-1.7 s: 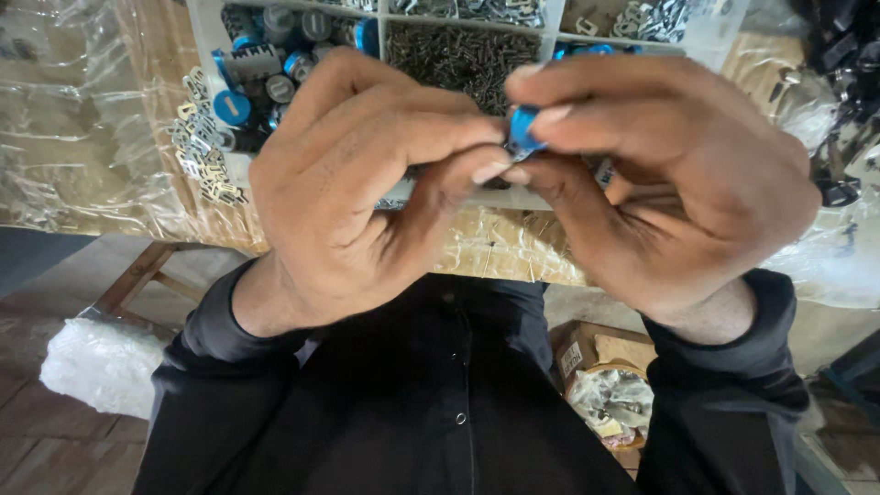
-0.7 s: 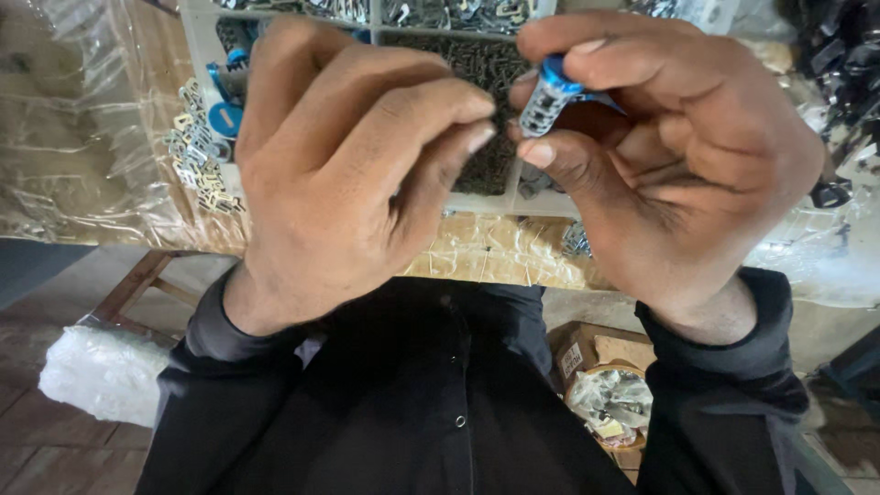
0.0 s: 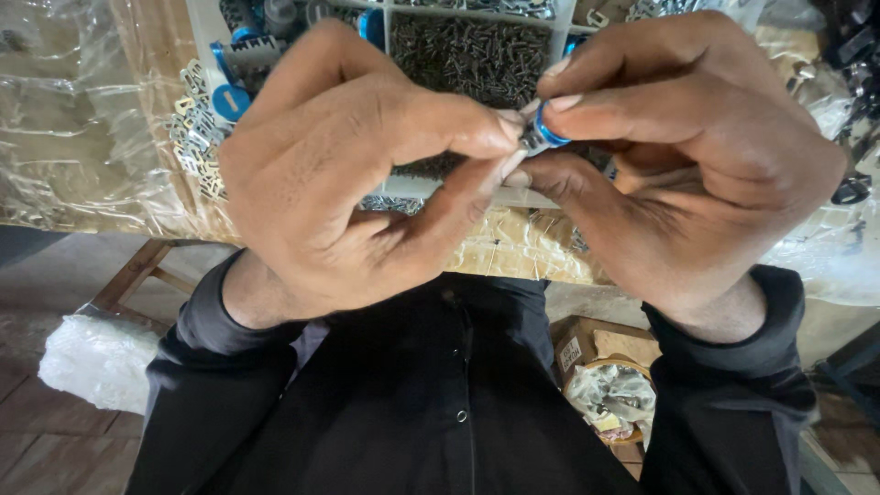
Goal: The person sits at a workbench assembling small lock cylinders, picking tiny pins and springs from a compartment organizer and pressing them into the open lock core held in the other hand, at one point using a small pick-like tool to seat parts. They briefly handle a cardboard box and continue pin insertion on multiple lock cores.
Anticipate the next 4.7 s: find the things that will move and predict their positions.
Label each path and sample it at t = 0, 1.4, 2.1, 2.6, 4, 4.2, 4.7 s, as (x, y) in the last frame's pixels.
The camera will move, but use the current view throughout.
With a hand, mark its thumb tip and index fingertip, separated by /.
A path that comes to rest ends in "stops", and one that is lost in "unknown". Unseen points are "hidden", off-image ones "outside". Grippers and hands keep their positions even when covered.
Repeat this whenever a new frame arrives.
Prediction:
grey lock core with blue cap: (543, 129) (552, 120) (556, 104) (573, 89) (587, 333) (569, 336) (729, 366)
left hand: (502, 150)/(487, 130) (478, 157)/(480, 142) (398, 318)/(389, 295) (296, 432)/(292, 426) unknown
right hand: (537, 167)/(566, 109) (564, 158)/(599, 96) (558, 130)/(590, 75) (568, 145)/(614, 91) (565, 349)/(611, 331) (545, 343)/(593, 328) (681, 362)/(766, 353)

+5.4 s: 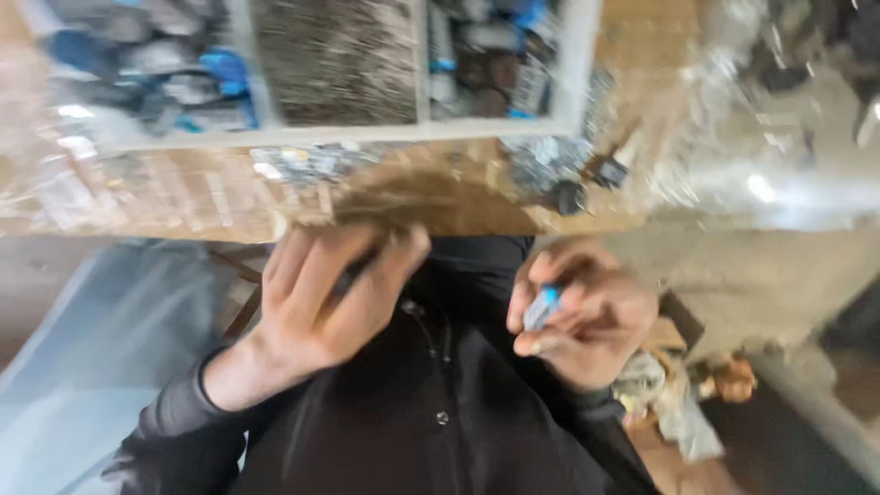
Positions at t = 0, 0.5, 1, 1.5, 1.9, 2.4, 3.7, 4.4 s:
grey lock core with blue cap: (542, 308) (430, 334) (437, 304) (444, 296) (460, 303) (454, 302) (446, 296) (398, 303)
left hand: (376, 266)/(405, 249) (380, 244)/(371, 181) (361, 249)/(368, 211) (341, 247)/(338, 231) (339, 236)/(349, 223) (374, 241)/(375, 239) (367, 266)/(365, 260) (375, 291)/(359, 293)
right hand: (519, 341)/(568, 301) (427, 353)/(444, 312) (426, 329)/(449, 282) (433, 319)/(452, 271) (448, 331)/(465, 284) (444, 335)/(462, 283) (445, 321)/(459, 263) (406, 326)/(408, 278)

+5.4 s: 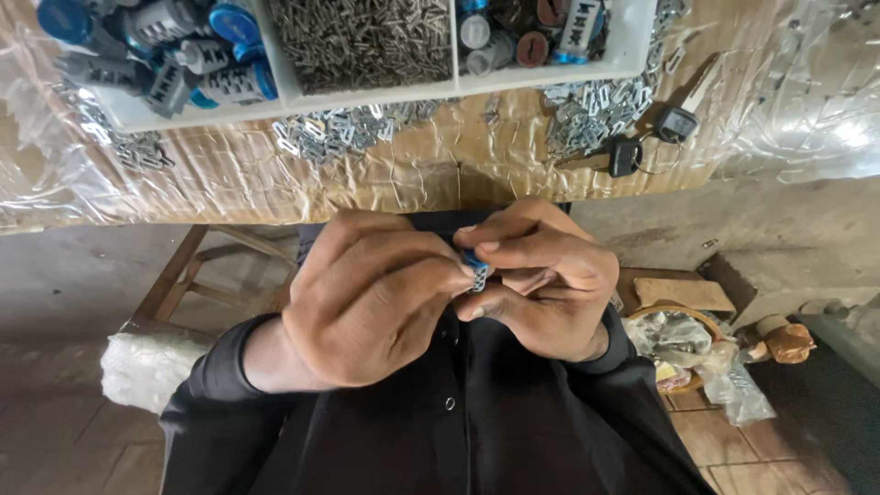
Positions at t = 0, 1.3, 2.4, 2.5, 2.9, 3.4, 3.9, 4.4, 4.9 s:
grey lock core with blue cap: (476, 272) (448, 278) (404, 298) (394, 310) (402, 287) (414, 285) (456, 265) (434, 334) (490, 270)
left hand: (453, 268)/(449, 266) (411, 312)/(409, 290) (282, 200)/(180, 144) (285, 201)/(184, 145) (294, 205)/(189, 135) (304, 222)/(204, 155) (369, 253)/(364, 250) (416, 319)/(422, 285) (394, 221)/(387, 172)
right hand: (478, 298)/(483, 248) (448, 310)/(448, 257) (420, 336)/(406, 277) (407, 338)/(391, 277) (411, 322)/(398, 261) (424, 321)/(411, 260) (455, 297)/(465, 230) (443, 340)/(435, 298) (486, 316)/(496, 252)

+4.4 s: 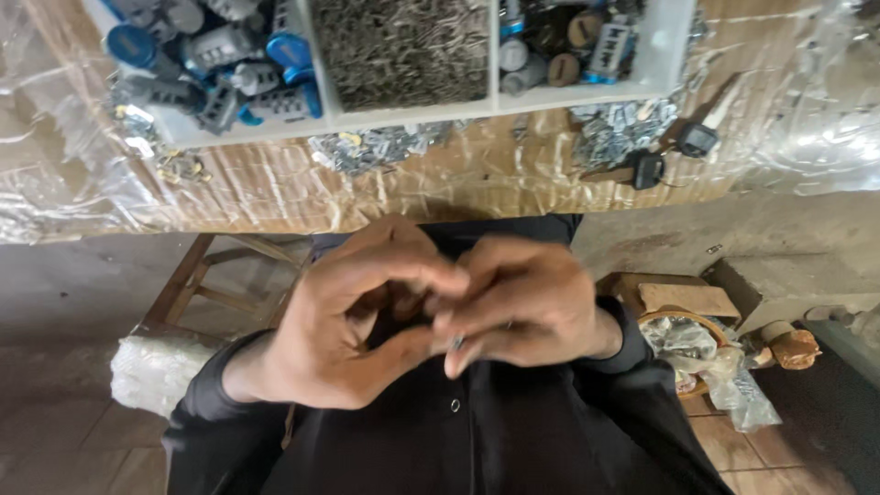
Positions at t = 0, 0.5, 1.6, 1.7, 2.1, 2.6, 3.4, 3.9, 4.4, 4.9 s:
grey lock core with blue cap: (457, 340) (512, 277) (514, 291) (508, 298) (492, 300) (522, 269) (530, 275) (538, 308) (491, 272) (601, 294)
left hand: (439, 325)/(446, 291) (416, 229)/(412, 183) (442, 228)/(442, 188) (448, 227)/(448, 179) (439, 226)/(433, 185) (398, 235)/(408, 243) (453, 220)/(435, 167) (433, 256)/(446, 242) (483, 287)/(481, 286) (537, 210)/(577, 162)
right hand: (465, 345)/(458, 304) (508, 321)/(519, 260) (510, 328)/(526, 278) (499, 322)/(511, 271) (488, 324)/(496, 277) (514, 304)/(539, 249) (522, 310)/(552, 251) (531, 328)/(553, 276) (505, 292)/(500, 254) (594, 326)/(608, 274)

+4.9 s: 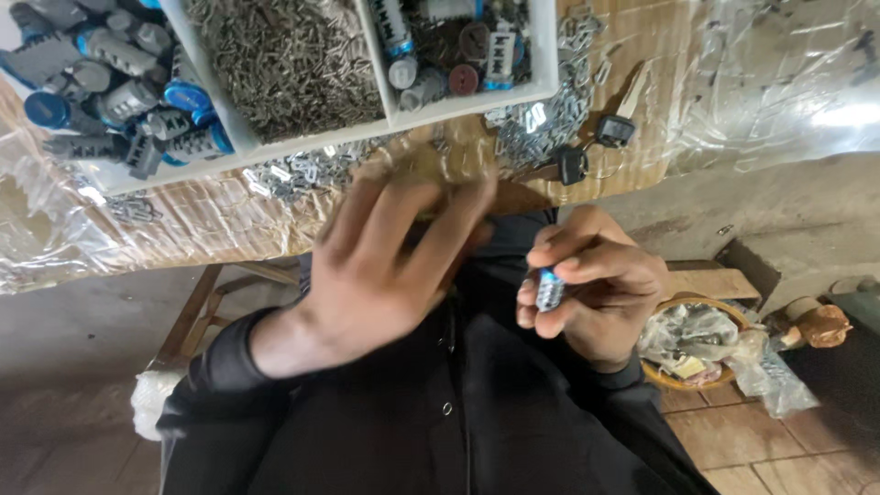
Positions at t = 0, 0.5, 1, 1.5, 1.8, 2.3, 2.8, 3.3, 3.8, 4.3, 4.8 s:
grey lock core with blue cap: (549, 289) (545, 308) (468, 268) (488, 264) (509, 277) (625, 269) (420, 276) hidden hidden hidden hidden
pair of black-headed keys on a ring: (593, 147) (593, 147) (593, 147) (593, 147) (593, 147) (593, 147) (368, 292) outside hidden hidden hidden
grey lock core with blue cap: hidden hidden hidden hidden hidden hidden hidden hidden outside outside (344, 4)
left hand: (477, 212)/(497, 164) (459, 231)/(464, 208) (413, 276)/(410, 275) (474, 284)/(471, 277) (498, 293)/(509, 285) (558, 230)/(588, 183) (371, 303)/(328, 316) (290, 488)/(310, 476) (276, 19)/outside (291, 26)/(259, 9) (308, 40)/(267, 18)
right hand: (544, 321)/(554, 269) (546, 334)/(557, 281) (468, 299)/(478, 241) (488, 295)/(490, 245) (508, 307)/(518, 255) (625, 287)/(632, 252) (450, 273)/(442, 250) (424, 287)/(426, 218) outside outside (358, 58)/outside

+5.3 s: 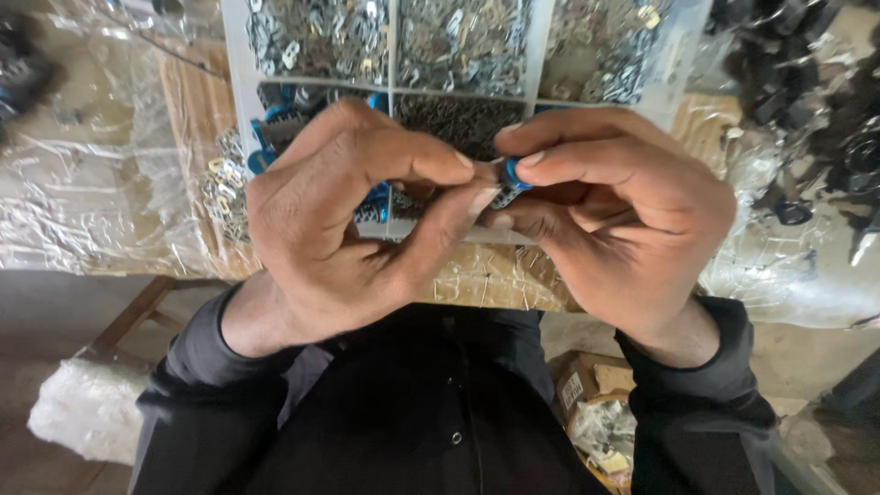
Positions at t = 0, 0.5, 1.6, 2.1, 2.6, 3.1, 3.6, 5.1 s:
grey lock core with blue cap: (510, 183) (508, 188) (501, 200) (502, 200) (502, 197) (537, 145) (520, 173) (536, 167)
left hand: (481, 188)/(455, 164) (475, 196)/(453, 193) (475, 199)/(432, 181) (476, 198)/(434, 189) (469, 203)/(428, 193) (484, 151)/(464, 141) (490, 186)/(490, 170) (504, 174)/(475, 146)
right hand: (515, 199)/(530, 157) (516, 190)/(531, 168) (494, 219)/(521, 183) (493, 219)/(519, 184) (499, 212)/(519, 180) (531, 177)/(568, 104) (528, 188)/(550, 137) (527, 184)/(561, 140)

